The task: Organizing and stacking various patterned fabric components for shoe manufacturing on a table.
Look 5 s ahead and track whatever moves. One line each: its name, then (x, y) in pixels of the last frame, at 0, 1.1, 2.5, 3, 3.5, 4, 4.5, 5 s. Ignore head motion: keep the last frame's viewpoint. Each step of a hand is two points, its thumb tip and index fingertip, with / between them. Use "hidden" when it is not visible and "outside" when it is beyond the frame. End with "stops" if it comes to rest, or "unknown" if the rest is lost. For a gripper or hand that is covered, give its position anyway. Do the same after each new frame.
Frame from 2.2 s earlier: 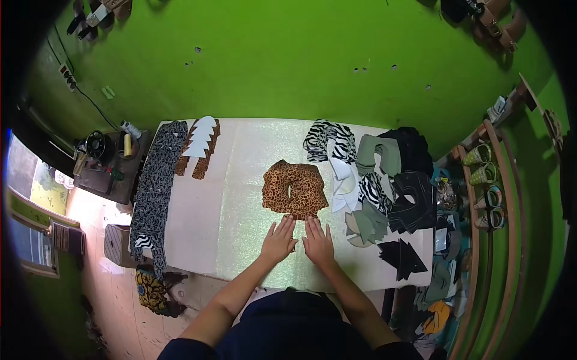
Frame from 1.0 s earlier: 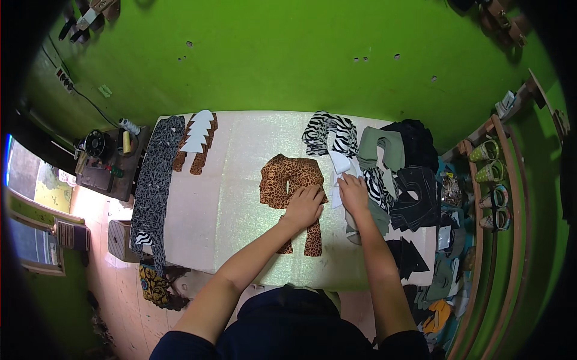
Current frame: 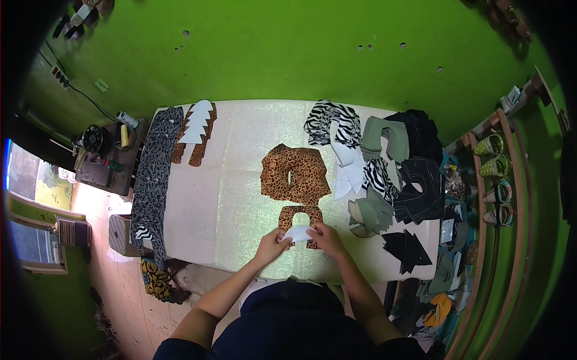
leopard-print U-shaped fabric piece: (300, 224) (300, 224) (300, 224) (301, 223) (294, 227) (249, 224) (201, 198) (195, 160)
white half-moon toe piece: (298, 234) (300, 211) (298, 212) (302, 211) (292, 217) (240, 212) (192, 185) (186, 147)
left hand: (290, 239)/(287, 236) (290, 215)/(284, 213) (286, 232)/(280, 217) (294, 218)/(287, 201) (288, 220)/(288, 214) (237, 216)/(239, 213) (190, 192)/(191, 195) (185, 153)/(185, 155)
right hand: (307, 232)/(308, 231) (310, 214)/(319, 212) (319, 228)/(322, 217) (315, 215)/(323, 208) (307, 222)/(310, 213) (264, 214)/(264, 213) (216, 190)/(216, 190) (212, 154)/(216, 153)

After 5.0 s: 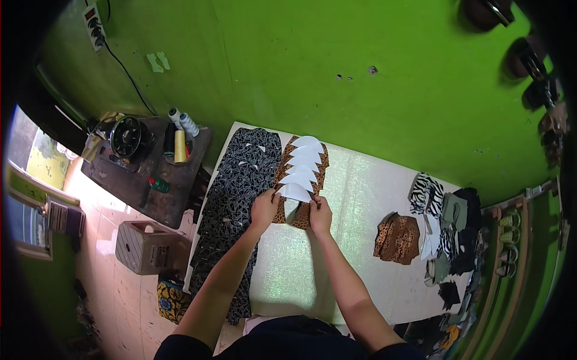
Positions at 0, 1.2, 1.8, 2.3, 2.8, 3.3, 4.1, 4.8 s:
leopard-print U-shaped fabric piece: hidden hidden (400, 238) (396, 237) (400, 240) (415, 258) (392, 281) (387, 282)
left hand: (279, 193)/(274, 193) (289, 210)/(284, 193) (344, 256)/(346, 245) (388, 226)/(391, 215) (396, 231)/(399, 225) (410, 251)/(410, 246) (390, 277)/(392, 264) (405, 271)/(404, 260)
right hand: (313, 201)/(316, 199) (294, 211)/(301, 195) (359, 258)/(361, 250) (400, 227)/(401, 220) (399, 229)/(400, 223) (419, 251)/(417, 245) (398, 275)/(404, 262) (420, 227)/(431, 220)

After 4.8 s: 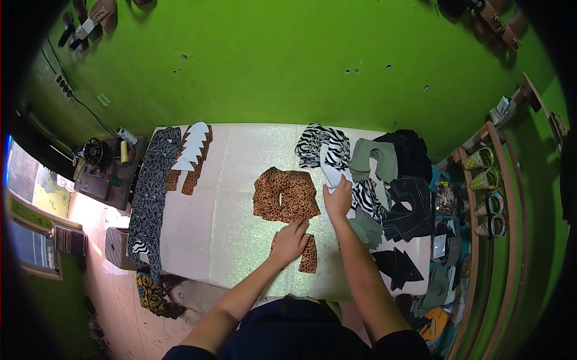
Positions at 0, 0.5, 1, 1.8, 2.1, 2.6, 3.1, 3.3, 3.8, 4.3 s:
white half-moon toe piece: (333, 177) (321, 191) (295, 231) (296, 233) stops
left hand: (307, 235)/(306, 223) (303, 218)/(308, 219) (289, 232)/(293, 231) (281, 237)/(278, 238) (280, 239)/(277, 239) (281, 239)/(276, 237) (280, 240)/(268, 228) stops
right hand: (328, 185)/(343, 175) (325, 206)/(324, 197) (315, 237)/(307, 230) (310, 240)/(316, 242) (308, 242)/(315, 244) (308, 242)/(315, 243) (312, 240)/(316, 238) (293, 252)/(285, 239) (309, 256)/(302, 244) (320, 258)/(315, 245)

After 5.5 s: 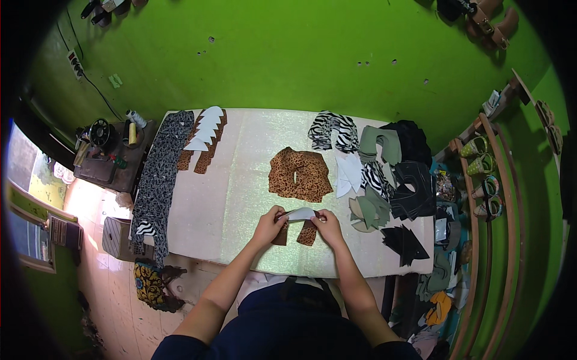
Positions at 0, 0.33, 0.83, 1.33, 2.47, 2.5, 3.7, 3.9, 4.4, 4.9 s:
leopard-print U-shaped fabric piece: (296, 226) (259, 219) (199, 194) (199, 168) (193, 163) stops
white half-moon toe piece: (300, 214) (257, 205) (198, 182) (200, 156) (194, 151) stops
leopard-print U-shaped fabric piece: hidden hidden hidden hidden (296, 175) (296, 175) (303, 170) (304, 177) (312, 218) (309, 217)
left hand: (288, 219)/(284, 213) (245, 212)/(244, 210) (189, 188)/(190, 186) (191, 160)/(191, 157) (226, 189)/(228, 178) (231, 190)/(234, 180) (294, 169)/(291, 166) (289, 171)/(285, 168) (294, 209)/(291, 205) (301, 224)/(299, 208)
right hand: (312, 218)/(316, 216) (273, 209)/(275, 208) (214, 187)/(216, 187) (217, 164)/(221, 160) (230, 197)/(231, 185) (236, 199)/(237, 187) (308, 173)/(306, 160) (307, 179)/(309, 170) (316, 216)/(319, 202) (312, 223)/(314, 210)

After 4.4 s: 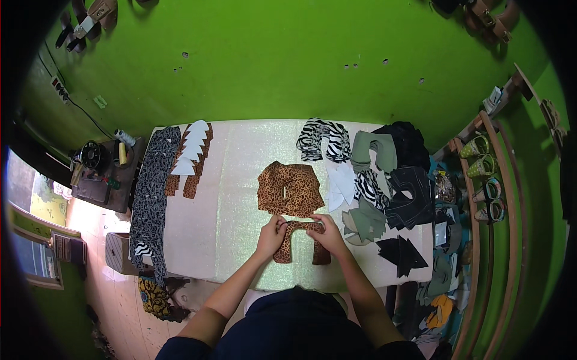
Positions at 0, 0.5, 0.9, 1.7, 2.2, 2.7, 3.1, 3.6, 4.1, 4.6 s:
white half-moon toe piece: hidden (342, 184) (342, 184) (316, 197) (301, 213) (300, 234) (303, 228) stops
left hand: (286, 225)/(283, 221) (294, 239)/(292, 223) (309, 223)/(307, 209) (315, 200)/(321, 203) (296, 216)/(298, 211) (290, 239)/(294, 239) (288, 232)/(287, 228) (286, 234)/(283, 231) (287, 233)/(284, 229) (286, 234)/(278, 229)
right hand: (308, 231)/(312, 217) (306, 237)/(307, 223) (344, 201)/(347, 189) (330, 208)/(327, 204) (313, 218)/(312, 217) (312, 239)/(312, 239) (316, 234)/(319, 230) (314, 235)/(319, 230) (315, 234)/(322, 231) (291, 248)/(291, 234)

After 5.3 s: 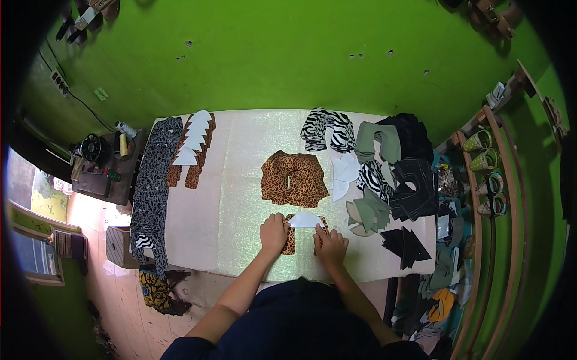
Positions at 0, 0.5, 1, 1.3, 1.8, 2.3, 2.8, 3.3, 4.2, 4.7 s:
leopard-print U-shaped fabric piece: (305, 234) (305, 234) (305, 233) (305, 234) (290, 234) (214, 225) (189, 194) (193, 181) (191, 175) (193, 181)
white half-moon toe piece: (306, 220) (306, 220) (306, 219) (307, 220) (292, 218) (215, 213) (192, 182) (195, 170) (193, 163) (192, 169)
left hand: (289, 225)/(282, 220) (288, 225)/(282, 221) (292, 222)/(287, 212) (295, 223)/(289, 218) (274, 224)/(271, 221) (201, 217)/(200, 213) (177, 185)/(176, 182) (182, 172)/(181, 168) (190, 183)/(189, 170) (195, 189)/(193, 173)
right hand: (316, 236)/(317, 227) (320, 235)/(326, 227) (321, 225)/(329, 217) (321, 224)/(324, 219) (308, 221)/(311, 216) (225, 217)/(227, 216) (205, 186)/(208, 187) (208, 174)/(212, 174) (195, 184)/(199, 168) (198, 186)/(204, 171)

